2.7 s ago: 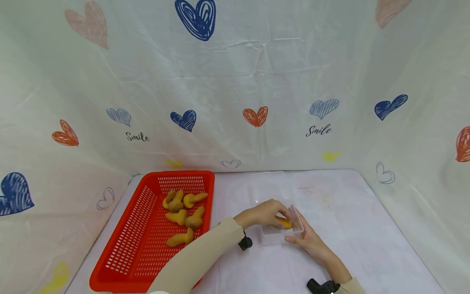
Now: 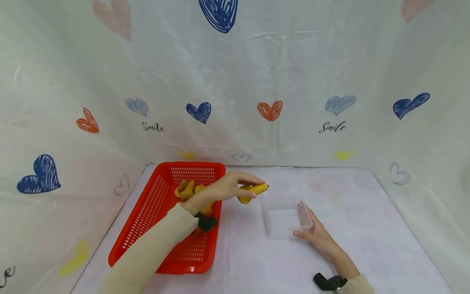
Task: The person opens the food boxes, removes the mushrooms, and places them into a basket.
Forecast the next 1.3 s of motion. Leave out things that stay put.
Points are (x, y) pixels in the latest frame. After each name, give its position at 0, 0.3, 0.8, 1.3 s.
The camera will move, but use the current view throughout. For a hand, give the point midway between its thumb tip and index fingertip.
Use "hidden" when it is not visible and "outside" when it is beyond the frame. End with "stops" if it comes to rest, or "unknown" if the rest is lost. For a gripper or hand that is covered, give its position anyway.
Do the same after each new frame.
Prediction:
yellow toy mushroom: (253, 192) (223, 187) (181, 195) (170, 208)
left hand: (259, 191) (228, 187) (182, 193) (172, 205)

